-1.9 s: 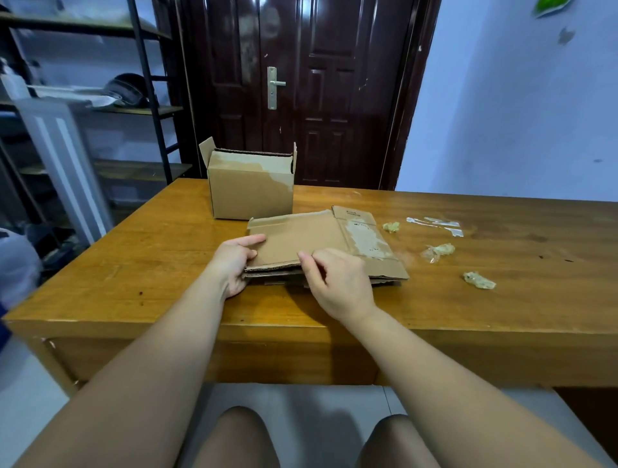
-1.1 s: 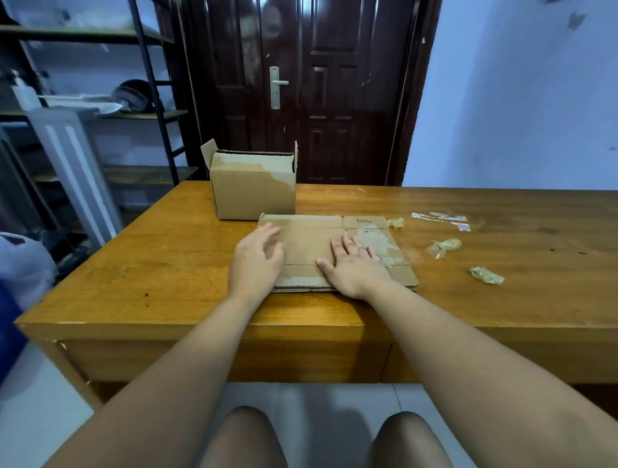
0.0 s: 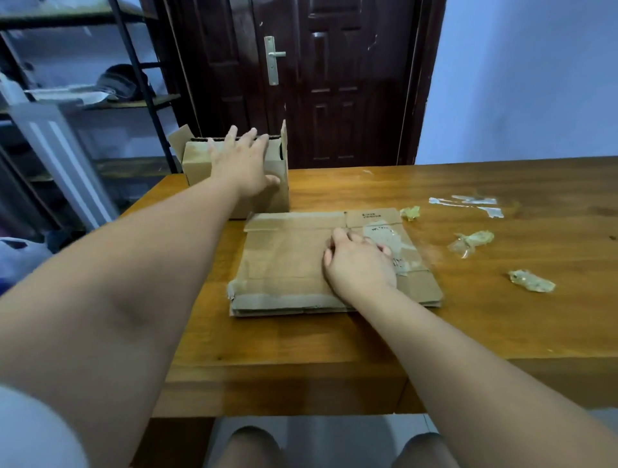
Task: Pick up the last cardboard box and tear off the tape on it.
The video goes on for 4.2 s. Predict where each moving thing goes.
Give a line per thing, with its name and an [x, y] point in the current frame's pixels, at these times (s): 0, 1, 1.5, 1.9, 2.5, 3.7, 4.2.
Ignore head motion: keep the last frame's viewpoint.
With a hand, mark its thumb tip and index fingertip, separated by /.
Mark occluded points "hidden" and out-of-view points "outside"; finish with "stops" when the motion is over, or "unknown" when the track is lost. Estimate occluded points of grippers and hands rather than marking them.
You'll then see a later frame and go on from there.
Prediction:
small brown cardboard box: [235, 176] [268, 81] [298, 146] [290, 183] [287, 189] [325, 209] [327, 216]
flattened cardboard box: [326, 261] [329, 302] stops
left hand: [279, 177]/[261, 132] [242, 42]/[240, 26] [255, 166]/[251, 162] [267, 217]/[260, 211] [266, 230]/[235, 215] [276, 218]/[281, 219] [258, 169]/[275, 178]
right hand: [332, 243]/[333, 241] [331, 245]/[337, 230] [369, 206]/[355, 204] [316, 235]/[362, 182] [334, 222]/[363, 189] [371, 144]/[374, 165] [366, 162]/[358, 162]

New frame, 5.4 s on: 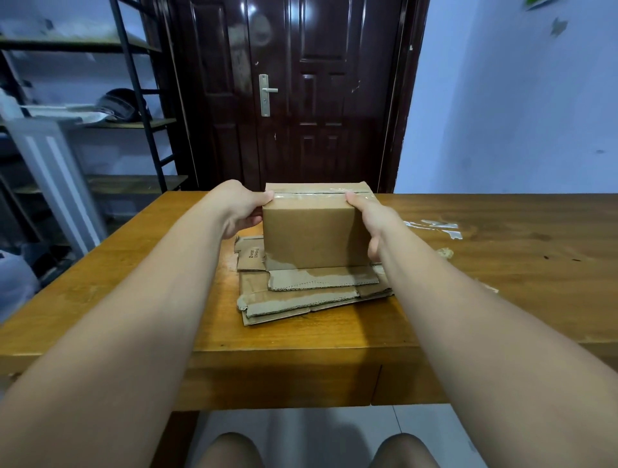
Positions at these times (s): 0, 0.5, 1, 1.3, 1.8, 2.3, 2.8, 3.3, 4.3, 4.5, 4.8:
clear tape strip: [314, 191] [314, 191] [314, 191] [314, 191] [314, 191] [314, 191] [312, 195] [308, 193] [321, 192] [320, 186] [300, 172]
left hand: [272, 193]/[271, 203] [274, 201]/[273, 204] [274, 201]/[270, 204] [272, 198]/[269, 205] [268, 202]/[271, 199] [271, 201]/[271, 203] [266, 204]/[271, 207] [249, 197]/[257, 195] [286, 180]/[303, 167] [309, 174]/[323, 163] [292, 161]/[294, 150]
right hand: [342, 190]/[360, 213] [345, 189]/[364, 209] [346, 189]/[368, 210] [349, 190]/[371, 210] [349, 189]/[371, 210] [351, 189]/[373, 209] [351, 191]/[375, 209] [353, 194]/[375, 209] [349, 193]/[373, 207] [350, 195]/[375, 209] [350, 188]/[350, 156]

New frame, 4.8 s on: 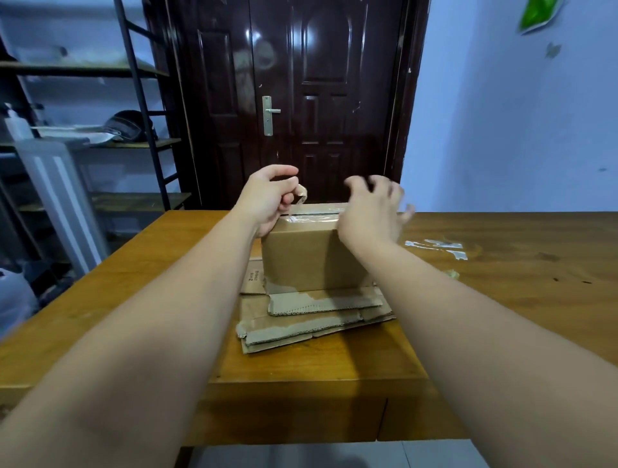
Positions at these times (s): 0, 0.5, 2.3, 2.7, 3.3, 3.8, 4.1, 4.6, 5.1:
small brown cardboard box: [315, 251] [314, 254] [322, 254] [328, 252] stops
clear tape strip: [300, 195] [299, 205] [344, 209] [385, 210] [399, 250] [431, 225] [442, 242] [397, 233] [397, 254]
left hand: [293, 183]/[295, 172] [291, 187]/[290, 165] [302, 202]/[304, 203] [335, 204]/[307, 212] stops
right hand: [352, 210]/[352, 177] [296, 201]/[308, 219] [359, 196]/[355, 195] [386, 207]/[383, 211] [390, 250]/[386, 250] [414, 235]/[408, 227] [433, 259]/[443, 253] [389, 235]/[388, 249] [406, 251]/[399, 243]

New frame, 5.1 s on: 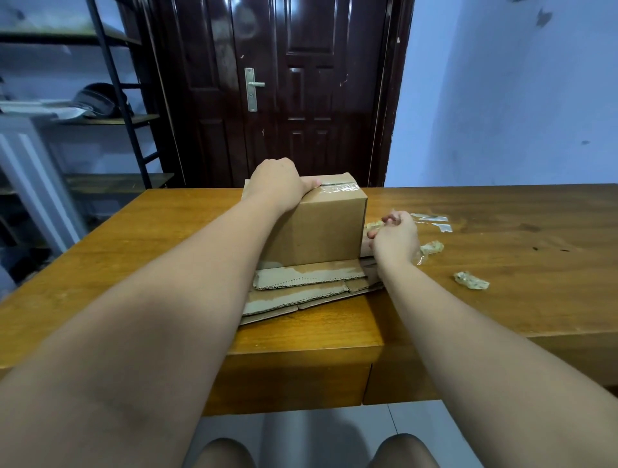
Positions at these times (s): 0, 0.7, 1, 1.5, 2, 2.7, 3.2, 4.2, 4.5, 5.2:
small brown cardboard box: [313, 225] [312, 225] [305, 231] [311, 234] [299, 228] [303, 227] [304, 228] [308, 228] stops
clear tape strip: [381, 225] [428, 269] stops
left hand: [318, 175]/[290, 187] [313, 172]/[291, 187] [277, 179]/[294, 175] [281, 185]/[283, 190] [270, 185]/[256, 196] [246, 181]/[245, 189] [252, 186]/[251, 208] [282, 182]/[290, 173] [307, 182]/[296, 191] [298, 181]/[290, 197]
right hand: [392, 223]/[384, 215] [389, 208]/[409, 181] [321, 168]/[309, 159] [318, 176]/[316, 185] [320, 180]/[313, 183] [350, 176]/[348, 192] [347, 176]/[359, 193] [344, 176]/[369, 185] [343, 176]/[364, 190] [374, 182]/[361, 196]

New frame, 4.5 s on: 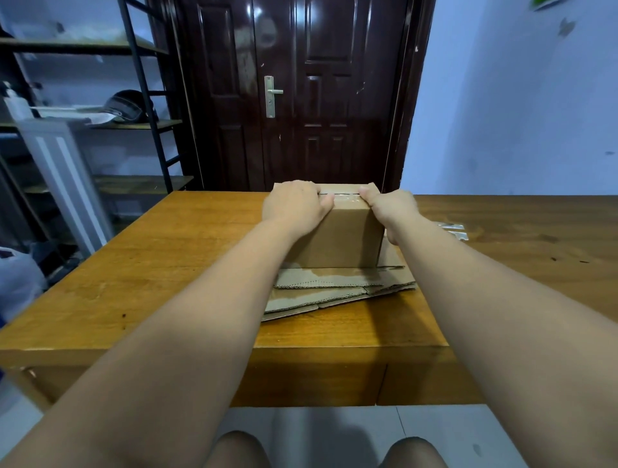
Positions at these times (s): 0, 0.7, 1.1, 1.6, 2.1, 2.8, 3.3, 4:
clear tape strip: [344, 198] [344, 198] [354, 197] [361, 195] [374, 194] [333, 189] [326, 187] [312, 168]
left hand: [329, 188]/[317, 197] [320, 188]/[311, 202] [321, 187]/[314, 201] [320, 187]/[312, 203] [322, 187]/[311, 204] [325, 188]/[315, 195] [323, 181]/[327, 187] [304, 171]/[307, 182]
right hand: [363, 183]/[382, 197] [393, 190]/[379, 203] [379, 212]/[371, 212] [400, 194]/[396, 172] [402, 168]/[406, 177] [335, 175]/[333, 180] [330, 175]/[318, 191] [365, 188]/[351, 185]

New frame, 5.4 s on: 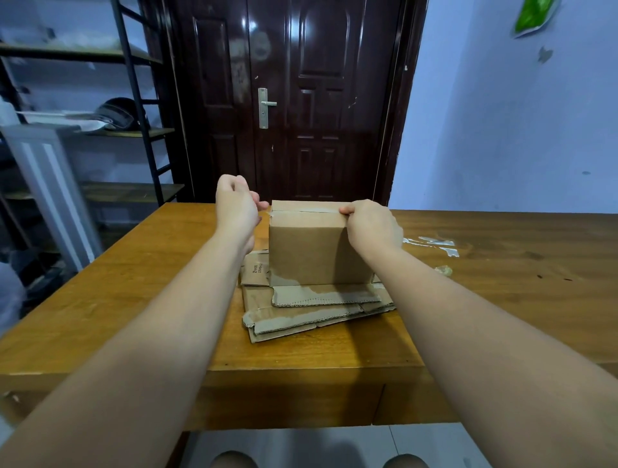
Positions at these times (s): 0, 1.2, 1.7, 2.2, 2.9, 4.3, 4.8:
small brown cardboard box: [321, 247] [321, 246] [330, 249] [328, 249] [329, 246] [328, 244] [308, 249]
clear tape strip: [265, 209] hidden [342, 189] [346, 203] [417, 267] hidden [424, 283]
left hand: [236, 182]/[250, 183] [241, 199]/[249, 197] [342, 175]/[342, 193] [336, 198]/[344, 197] [355, 210]/[349, 207] [366, 224]/[353, 189] [327, 199]/[303, 208]
right hand: [365, 219]/[341, 207] [369, 220]/[343, 212] [360, 212]/[340, 204] [347, 206]/[340, 187] [445, 267]/[447, 248] [391, 193]/[370, 205] [345, 214]/[337, 213]

